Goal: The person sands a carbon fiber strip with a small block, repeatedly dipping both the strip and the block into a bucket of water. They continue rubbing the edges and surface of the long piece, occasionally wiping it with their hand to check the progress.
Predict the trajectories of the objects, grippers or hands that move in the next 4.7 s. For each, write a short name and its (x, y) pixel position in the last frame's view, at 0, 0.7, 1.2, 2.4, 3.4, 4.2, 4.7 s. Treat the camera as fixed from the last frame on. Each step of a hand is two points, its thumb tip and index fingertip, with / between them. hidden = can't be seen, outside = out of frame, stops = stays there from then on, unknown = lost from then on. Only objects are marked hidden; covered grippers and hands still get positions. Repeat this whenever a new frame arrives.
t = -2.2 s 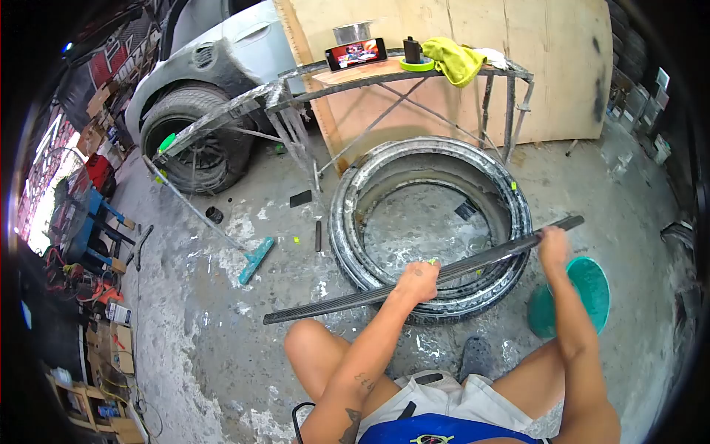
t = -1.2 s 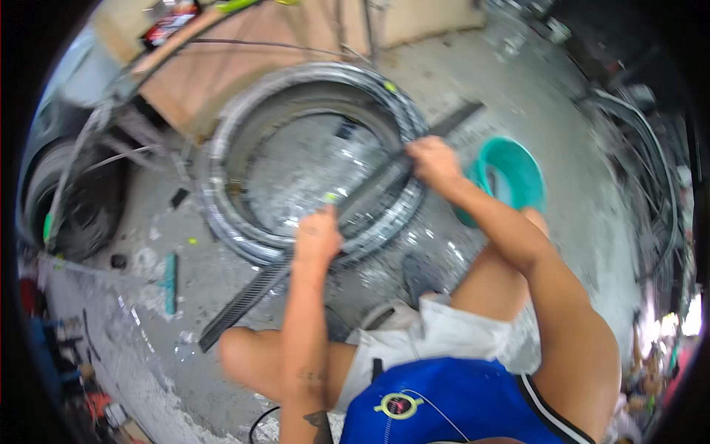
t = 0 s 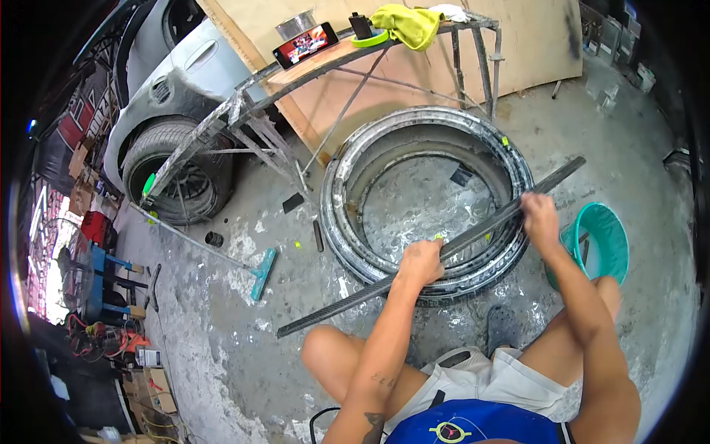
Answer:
small dark sanding block: (526, 202) (512, 207) (520, 201) (517, 206) (543, 185) stops
right hand: (526, 206)/(522, 195) (519, 207)/(513, 197) (524, 206)/(519, 196) (529, 205)/(525, 196) (540, 190)/(539, 184) (542, 187)/(541, 179) (545, 190)/(544, 182)

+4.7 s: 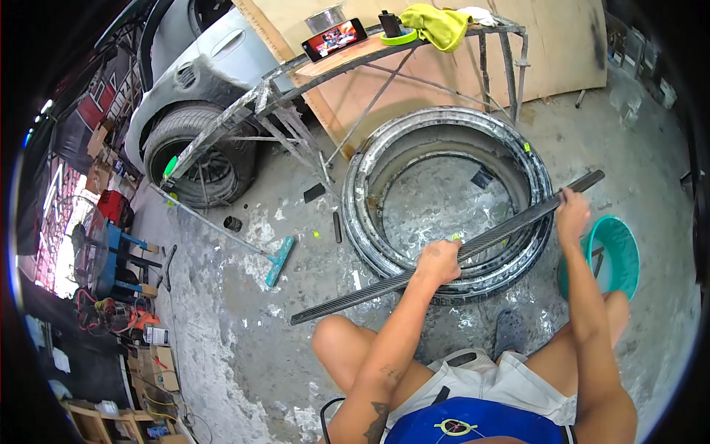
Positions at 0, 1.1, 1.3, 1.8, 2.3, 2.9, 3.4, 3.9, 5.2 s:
small dark sanding block: (562, 196) (544, 206) (553, 200) (523, 215) (517, 223) (561, 198) (566, 196) (555, 201) (558, 196)
right hand: (562, 199)/(562, 191) (543, 209)/(542, 202) (555, 200)/(556, 194) (533, 215)/(529, 205) (524, 227)/(518, 212) (558, 204)/(556, 196) (561, 201)/(560, 194) (554, 205)/(552, 197) (552, 198)/(552, 191)

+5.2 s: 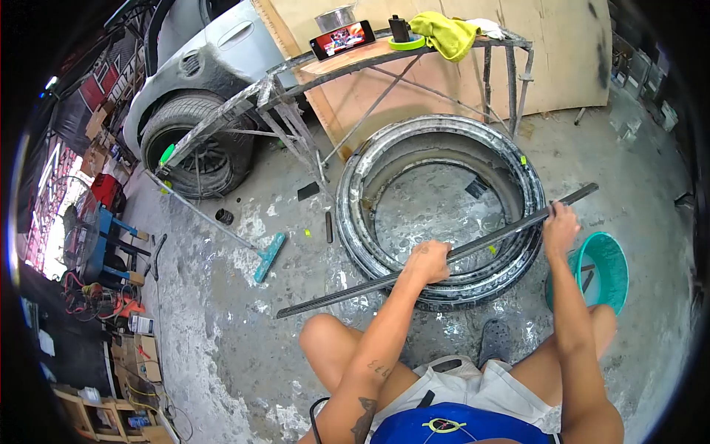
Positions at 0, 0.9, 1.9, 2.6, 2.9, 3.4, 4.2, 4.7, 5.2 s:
small dark sanding block: (551, 210) (561, 218) hidden (511, 237) (536, 220) (500, 236) (508, 236) (529, 227) (558, 220)
right hand: (545, 211)/(545, 205) (567, 227)/(560, 217) (599, 259)/(597, 252) (524, 242)/(517, 226) (541, 223)/(539, 218) (516, 234)/(511, 229) (517, 240)/(514, 233) (532, 237)/(528, 226) (552, 224)/(553, 213)

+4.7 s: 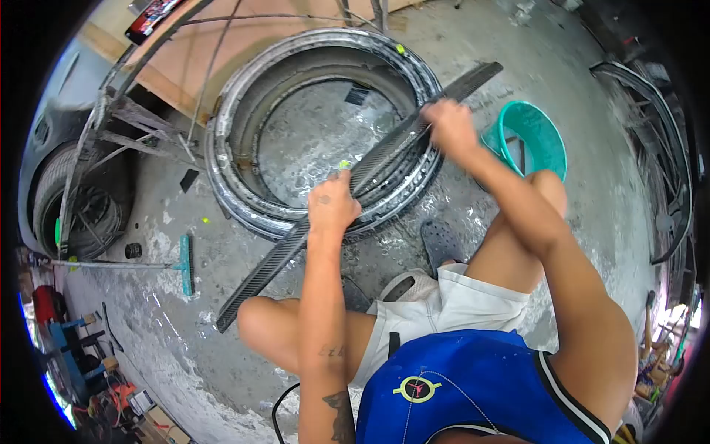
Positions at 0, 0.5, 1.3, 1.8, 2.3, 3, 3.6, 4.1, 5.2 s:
small dark sanding block: (428, 114) (462, 97) (456, 102) (453, 103) (428, 120) (453, 87) (403, 120) (404, 123) (453, 91)
right hand: (436, 124)/(427, 114) (456, 104)/(453, 92) (458, 111)/(454, 95) (453, 112)/(448, 100) (443, 124)/(434, 107) (450, 98)/(443, 82) (421, 124)/(406, 105) (422, 127)/(407, 115) (448, 101)/(445, 97)

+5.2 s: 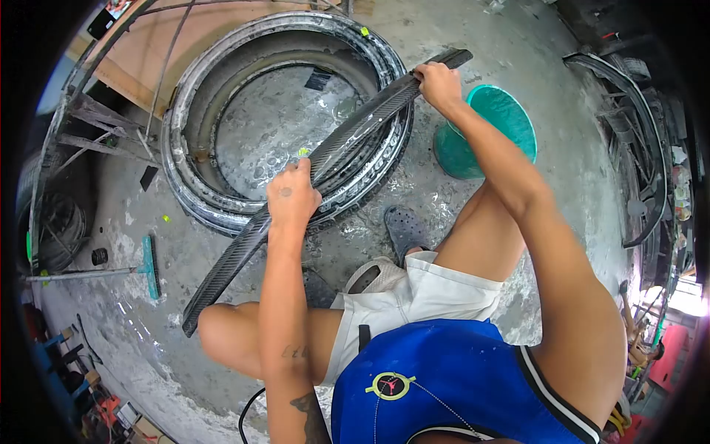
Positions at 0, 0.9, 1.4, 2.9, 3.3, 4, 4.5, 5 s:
long black carbon fiber strip: (319, 163) (318, 166) (341, 134) (316, 171) (313, 173) (320, 164) stops
small dark sanding block: (418, 74) (390, 91) (483, 136) (402, 91) (390, 94) (375, 111) (405, 81) (397, 90)
left hand: (304, 185)/(302, 167) (305, 185)/(301, 166) (363, 148)/(330, 119) (251, 257)/(255, 209) stops
right hand: (413, 84)/(409, 81) (397, 94)/(392, 93) (480, 136)/(482, 135) (390, 105)/(385, 94) (387, 101)/(383, 95) (378, 116)/(370, 106) (397, 91)/(397, 88) (396, 98)/(388, 87)

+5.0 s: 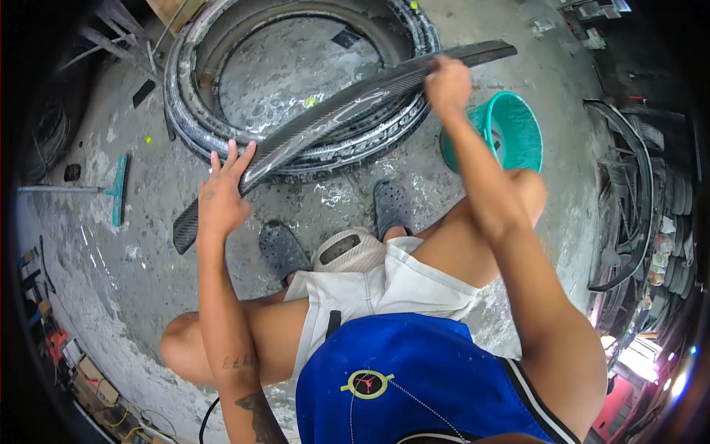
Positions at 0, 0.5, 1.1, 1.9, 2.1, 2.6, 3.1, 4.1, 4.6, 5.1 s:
long black carbon fiber strip: (333, 111) (332, 110) (331, 115) (347, 98) (345, 97) (339, 85) (345, 78) (359, 75) (353, 79) (349, 79)
small dark sanding block: (433, 65) (395, 77) (423, 76) (413, 69) (432, 56) (461, 48) (478, 89) (493, 141) (493, 41) (435, 43)
left hand: (230, 195)/(251, 139) (229, 200)/(252, 144) (234, 198)/(253, 143) (223, 199)/(254, 149) (221, 200)/(253, 150) (219, 202)/(248, 154) (216, 202)/(244, 158) (322, 107)/(313, 93) (345, 104)/(307, 95) (324, 95)/(300, 94)
right hand: (429, 72)/(424, 60) (408, 82)/(399, 70) (421, 83)/(416, 70) (425, 77)/(416, 63) (433, 59)/(427, 47) (453, 49)/(448, 31) (412, 72)/(383, 44) (493, 141)/(492, 135) (485, 44)/(482, 33) (437, 47)/(424, 33)

